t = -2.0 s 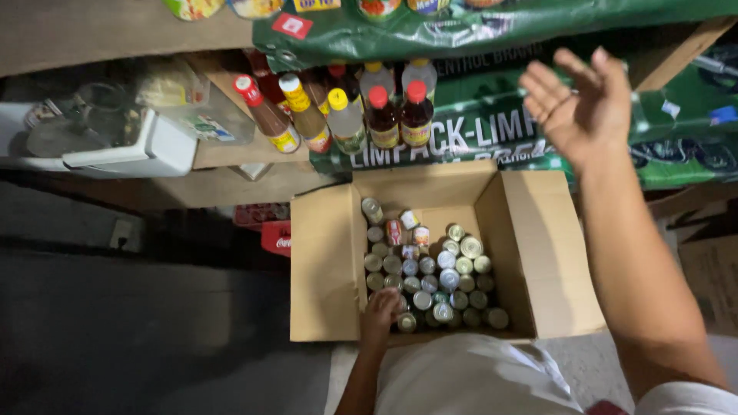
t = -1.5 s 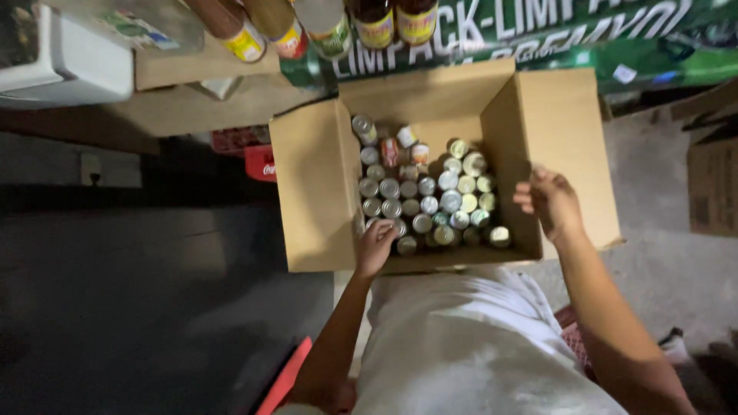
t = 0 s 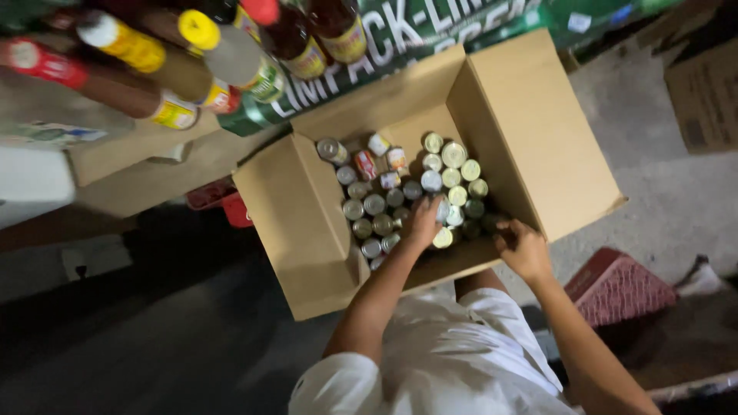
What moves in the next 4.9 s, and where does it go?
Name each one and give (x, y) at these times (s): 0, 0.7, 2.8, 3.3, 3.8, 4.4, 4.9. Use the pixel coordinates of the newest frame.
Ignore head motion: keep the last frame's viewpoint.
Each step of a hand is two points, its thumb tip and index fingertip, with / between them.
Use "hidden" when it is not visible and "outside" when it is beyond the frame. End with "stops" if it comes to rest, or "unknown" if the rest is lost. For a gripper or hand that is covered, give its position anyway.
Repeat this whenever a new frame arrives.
green and orange Fresca tuna can: (441, 210) (472, 199) hidden hidden hidden hidden hidden
left hand: (440, 223)/(443, 196) (481, 219)/(450, 167) (376, 238)/(352, 228) (392, 241)/(377, 230) (387, 226)/(380, 218) (402, 205)/(390, 182) (437, 246)/(452, 225)
right hand: (499, 239)/(503, 226) (468, 222)/(467, 177) unknown

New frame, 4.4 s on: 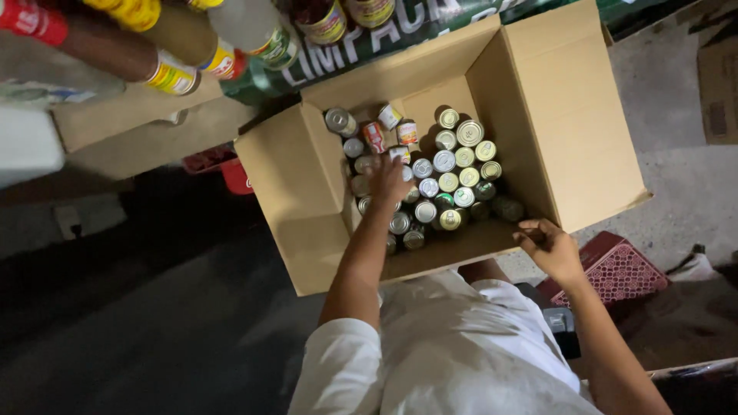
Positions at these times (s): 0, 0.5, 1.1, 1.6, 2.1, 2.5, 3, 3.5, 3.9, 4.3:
red and white labeled can: (451, 219) (452, 222) (466, 202) (459, 205) (417, 241) (419, 245) (452, 223) (447, 226) (443, 228) (431, 225)
green and purple Fresca tuna can: (509, 209) (509, 209) (509, 209) (509, 209) (500, 199) (493, 192) (484, 183) (495, 189) (518, 171) (590, 51)
left hand: (410, 183)/(399, 157) (443, 229)/(461, 208) (452, 208)/(454, 184) (454, 190)/(458, 174) (427, 245)/(407, 224) (431, 253)/(408, 227) (447, 233)/(453, 209) (450, 219)/(451, 214) (447, 236)/(445, 217) (433, 228)/(425, 216)
right hand: (521, 237)/(523, 227) (515, 239)/(519, 230) (513, 238)/(516, 230) (522, 206)/(517, 197) (497, 212)/(502, 210) (504, 208)/(506, 206) (500, 204)/(516, 175) (518, 195)/(529, 181) (528, 180)/(555, 150) (613, 61)/outside

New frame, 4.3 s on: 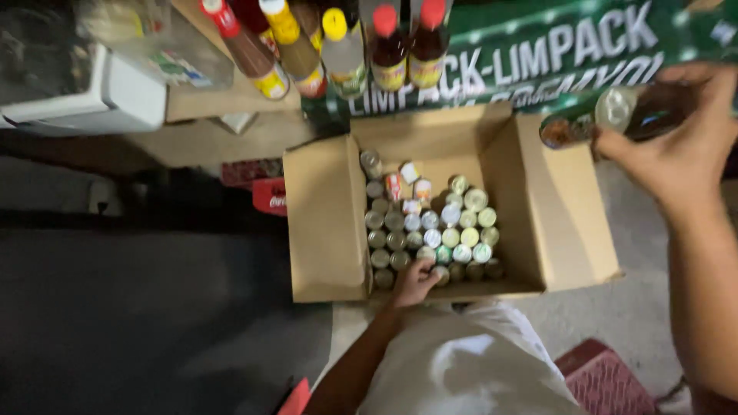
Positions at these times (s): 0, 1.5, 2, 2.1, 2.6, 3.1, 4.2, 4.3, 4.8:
red 555 hot and spicy can: (383, 278) (383, 278) (383, 278) (383, 278) (383, 278) (383, 278) hidden hidden (407, 266)
left hand: (440, 274)/(434, 263) (428, 264)/(420, 257) (429, 271)/(420, 265) (425, 275)/(416, 269) (388, 304)/(383, 299) (377, 273)/(371, 264) (393, 276)/(386, 263) (398, 280)/(387, 260) (407, 274)/(394, 248)

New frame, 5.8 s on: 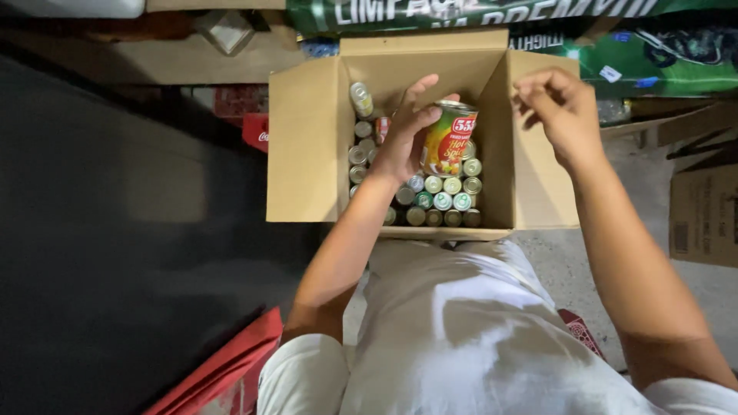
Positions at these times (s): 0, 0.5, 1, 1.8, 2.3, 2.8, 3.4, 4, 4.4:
red 555 hot and spicy can: (450, 139) (529, 104) outside outside outside hidden hidden hidden hidden
left hand: (433, 112)/(433, 78) (511, 68)/(519, 17) (529, 11)/outside (360, 195)/(364, 186) (360, 209)/(363, 200) (366, 225)/(368, 218) (374, 232)/(376, 227) (415, 169)/(408, 162) (434, 159)/(427, 154)
right hand: (528, 88)/(522, 90) (567, 52)/(558, 35) outside outside outside unknown

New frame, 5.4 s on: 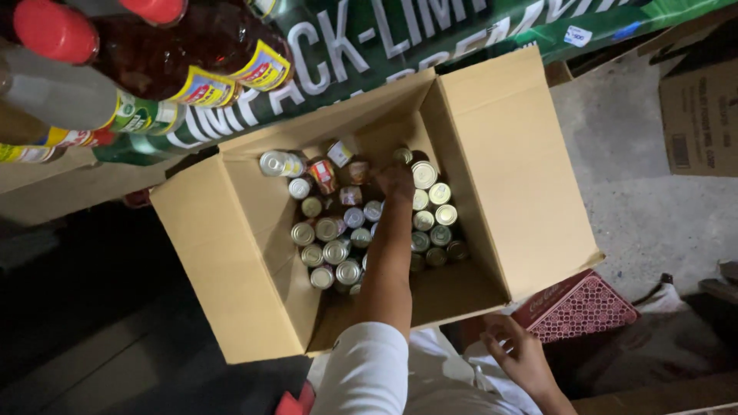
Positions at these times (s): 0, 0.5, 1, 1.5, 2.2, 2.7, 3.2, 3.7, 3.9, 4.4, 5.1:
yellow Wow Ulam adobo can: hidden hidden (393, 170) (471, 267) outside hidden hidden hidden hidden hidden hidden
left hand: (403, 170)/(400, 172) (402, 172)/(400, 172) (393, 185)/(385, 144) (452, 249)/(425, 161) (534, 328)/(514, 226) (349, 305)/(344, 273) (328, 300)/(324, 277) (336, 304)/(333, 281) (344, 302)/(343, 278) (369, 278)/(368, 259) (420, 222)/(408, 210)
right hand: (486, 340)/(490, 322) (485, 335)/(487, 318) (488, 319)/(484, 304) (527, 270)/(531, 241) outside unknown

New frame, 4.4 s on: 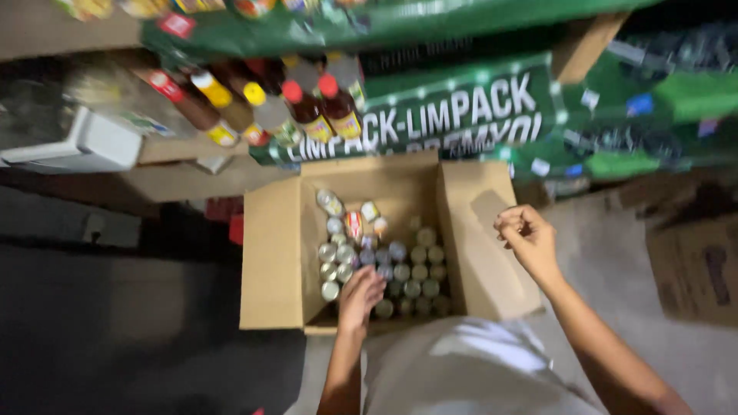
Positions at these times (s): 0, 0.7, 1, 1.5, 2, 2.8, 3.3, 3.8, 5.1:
large yellow Argentina can: (427, 237) (427, 237) (427, 237) (439, 237) (438, 239) (435, 221) (456, 228) (533, 186) outside
left hand: (370, 279)/(372, 270) (415, 262)/(408, 253) (430, 252)/(426, 235) (436, 241)/(443, 233) (440, 247)/(440, 242) (418, 240)/(431, 209) (449, 245)/(451, 207) (481, 225)/(472, 181) (390, 257)/(380, 246)
right hand: (507, 225)/(506, 220) (504, 345)/(507, 345) (500, 373)/(500, 373) (496, 398)/(495, 399) (491, 400)/(489, 399) (497, 302)/(496, 299) (445, 260)/(472, 219) (497, 210)/(533, 167) outside

